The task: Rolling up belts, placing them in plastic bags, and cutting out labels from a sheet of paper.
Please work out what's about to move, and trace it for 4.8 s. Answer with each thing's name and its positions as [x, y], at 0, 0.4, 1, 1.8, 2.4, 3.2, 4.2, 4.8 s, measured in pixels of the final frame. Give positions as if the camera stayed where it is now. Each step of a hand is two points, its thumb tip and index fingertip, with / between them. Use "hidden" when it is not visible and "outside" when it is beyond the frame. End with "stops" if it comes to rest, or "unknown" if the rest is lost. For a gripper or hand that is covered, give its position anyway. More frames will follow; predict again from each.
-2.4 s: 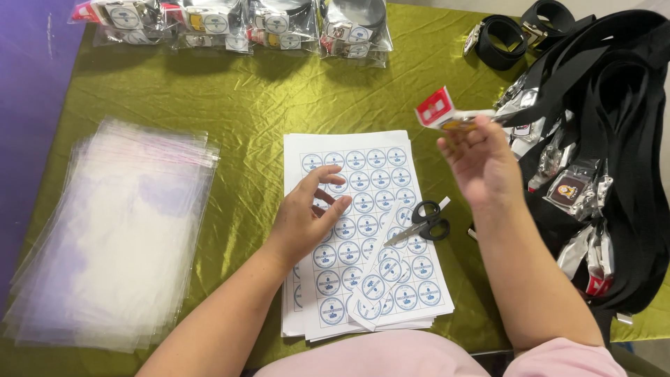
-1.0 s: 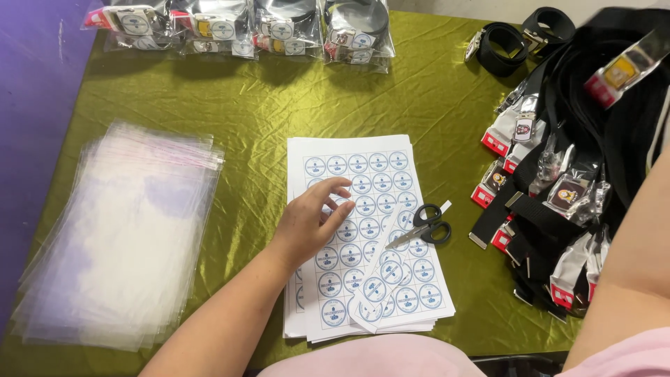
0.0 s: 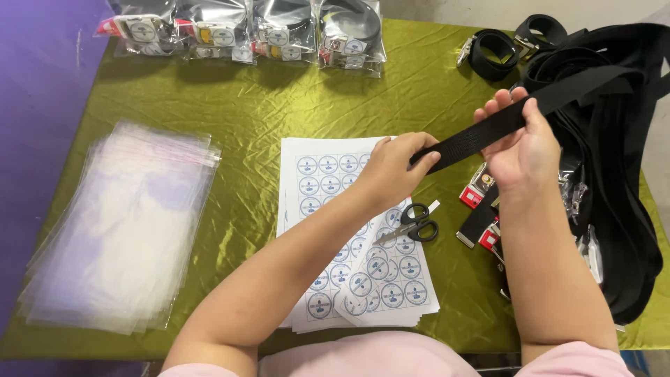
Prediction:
black belt with yellow buckle: [497, 126] [489, 133] [310, 91] [363, 180] [340, 115] [320, 124] [327, 117] [385, 101]
cut strip of round blue labels: [365, 275] [365, 275] [365, 275] [365, 275] [365, 275] [360, 276] [345, 249] [345, 249]
left hand: [435, 155]/[437, 156] [363, 153]/[367, 150] [24, 80]/[30, 57] [338, 143]/[346, 134] [337, 104]/[334, 93] [307, 152]/[291, 142] [329, 142]/[313, 142] [346, 166]/[353, 142]
right hand: [530, 101]/[518, 93] [614, 97]/[605, 87] [630, 94]/[605, 86] [420, 151]/[437, 139] [354, 186]/[358, 183] [384, 287]/[354, 248] [353, 180]/[357, 165] [373, 160]/[384, 168]

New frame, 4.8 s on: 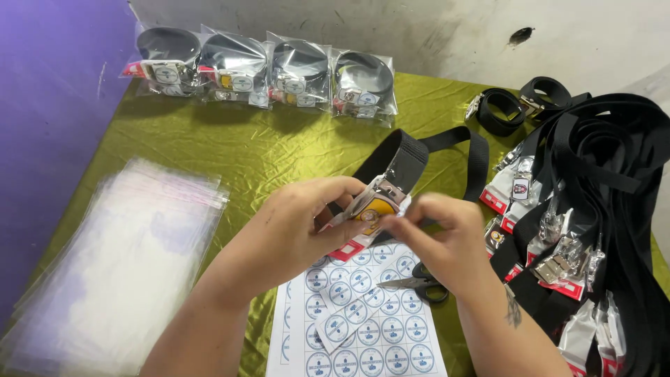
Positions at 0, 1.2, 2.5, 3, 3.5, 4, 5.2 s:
black belt with yellow buckle: [403, 168] [420, 234] [424, 240] [418, 236] [420, 240] [396, 251] [382, 269]
left hand: [362, 231]/[370, 208] [343, 256]/[332, 258] [326, 240]/[330, 238] [318, 236]/[323, 234] [309, 233]/[313, 232] [379, 263]/[382, 228] [378, 258]/[368, 265]
right hand: [388, 224]/[398, 231] [410, 232]/[421, 245] [422, 242]/[395, 226] [423, 241]/[420, 250] [428, 245]/[421, 255] [396, 255]/[398, 263] [394, 262]/[401, 271]

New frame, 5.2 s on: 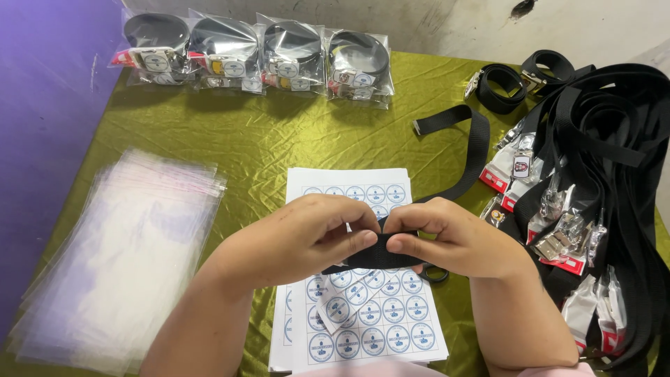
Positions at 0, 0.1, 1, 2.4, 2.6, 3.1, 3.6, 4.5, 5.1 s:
black belt with yellow buckle: [379, 251] [379, 251] [387, 244] [384, 240] [377, 232] [373, 228] [386, 238] [385, 186] [377, 166]
left hand: [374, 240]/[365, 247] [371, 236]/[356, 246] [373, 233]/[371, 237] [373, 232]/[362, 237] [343, 223]/[333, 227] [326, 222]/[325, 221] [372, 235]/[368, 226] [391, 241]/[370, 249] [361, 165]/[362, 165]
right hand: [391, 244]/[398, 253] [392, 241]/[403, 252] [399, 229]/[412, 244] [392, 233]/[405, 242] [404, 224]/[418, 236] [417, 213]/[426, 228] [396, 228]/[406, 238] [418, 188]/[420, 206] [421, 209]/[425, 204]

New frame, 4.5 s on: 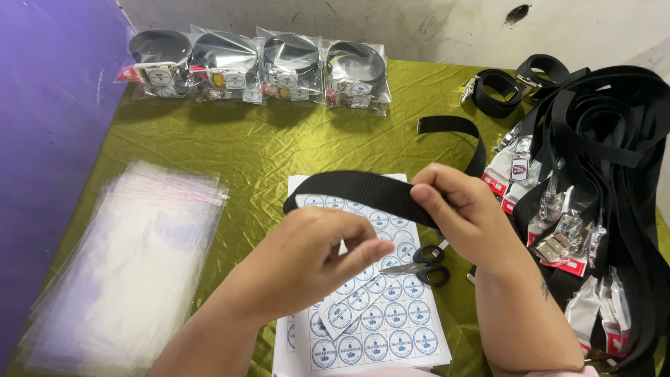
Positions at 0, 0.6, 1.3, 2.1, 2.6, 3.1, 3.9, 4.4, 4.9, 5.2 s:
black belt with yellow buckle: [382, 192] [373, 172] [360, 171] [371, 179] [378, 187] [379, 190] [382, 193] [381, 193] [373, 186] [371, 184]
black-handled scissors: [418, 267] [418, 267] [421, 265] [425, 199] [423, 202] [439, 200] [424, 214] [438, 207] [441, 194] [437, 205]
left hand: [389, 245]/[369, 254] [358, 172]/[359, 172] [334, 157]/[338, 163] [353, 181]/[352, 181] [368, 194]/[366, 197] [363, 195]/[359, 197] [368, 196]/[376, 188] [359, 188]/[369, 180] [346, 173]/[358, 168] [359, 186]/[362, 176]
right hand: [414, 192]/[417, 210] [419, 214]/[423, 209] [440, 277]/[438, 262] [405, 248]/[449, 206] [437, 231]/[449, 206] [445, 232]/[462, 217] [451, 236]/[448, 226] [435, 228]/[451, 222] [413, 215]/[412, 188] [405, 222]/[412, 205]

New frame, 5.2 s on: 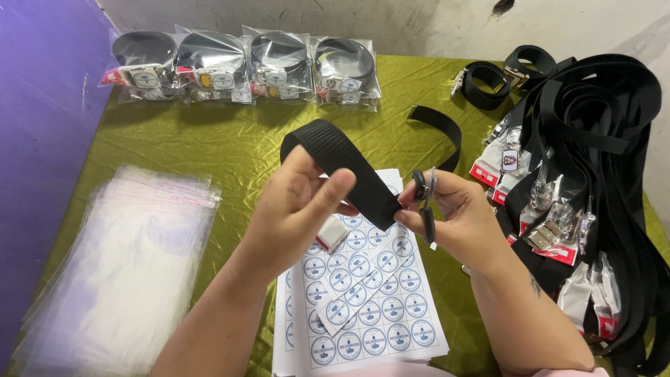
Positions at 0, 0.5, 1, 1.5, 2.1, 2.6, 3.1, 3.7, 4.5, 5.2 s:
black belt with yellow buckle: [361, 180] [342, 171] [326, 164] [317, 150] [301, 158] [272, 153] [285, 143] [283, 144] [287, 144] [279, 144]
black-handled scissors: [427, 199] [438, 193] [440, 191] [433, 193] [434, 193] [437, 193] [428, 202] [428, 200] [412, 212] [427, 204]
left hand: [349, 183]/[352, 172] [342, 176]/[336, 156] [306, 155]/[297, 132] [362, 193]/[367, 194] [277, 147]/[272, 144] [218, 123]/[213, 122] [353, 198]/[343, 154] [351, 197]/[353, 204] [359, 205]/[365, 205] [339, 190]/[341, 185]
right hand: [397, 217]/[404, 200] [405, 217]/[415, 199] [406, 215]/[412, 199] [403, 218]/[407, 203] [406, 214]/[411, 201] [410, 212]/[416, 199] [403, 216]/[412, 202] [413, 240]/[448, 218] [436, 232]/[438, 222] [414, 226]/[421, 216]

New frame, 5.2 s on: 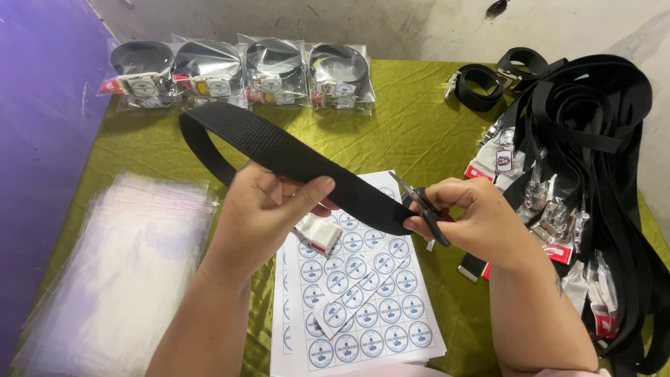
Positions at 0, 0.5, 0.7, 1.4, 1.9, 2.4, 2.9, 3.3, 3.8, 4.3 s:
black belt with yellow buckle: [274, 149] [283, 147] [285, 146] [290, 145] [284, 139] [283, 139] [282, 139] [274, 137] [269, 134] [268, 131]
black-handled scissors: [421, 205] [419, 199] [408, 211] [416, 213] [414, 205] [409, 213] [409, 214] [423, 210] [430, 202] [427, 182]
left hand: [332, 192]/[335, 188] [350, 203]/[352, 200] [350, 205]/[351, 198] [353, 206]/[350, 195] [344, 202]/[336, 187] [345, 200]/[337, 188] [342, 200]/[333, 186] [334, 193]/[325, 177] [329, 184]/[314, 169] [327, 181]/[319, 165]
right hand: [409, 227]/[415, 217] [404, 237]/[436, 211] [414, 242]/[434, 225] [406, 232]/[446, 230] [404, 254]/[443, 224] [431, 232]/[441, 227] [428, 231]/[435, 224] [405, 230]/[403, 214] [407, 225]/[410, 217] [424, 200]/[449, 206]

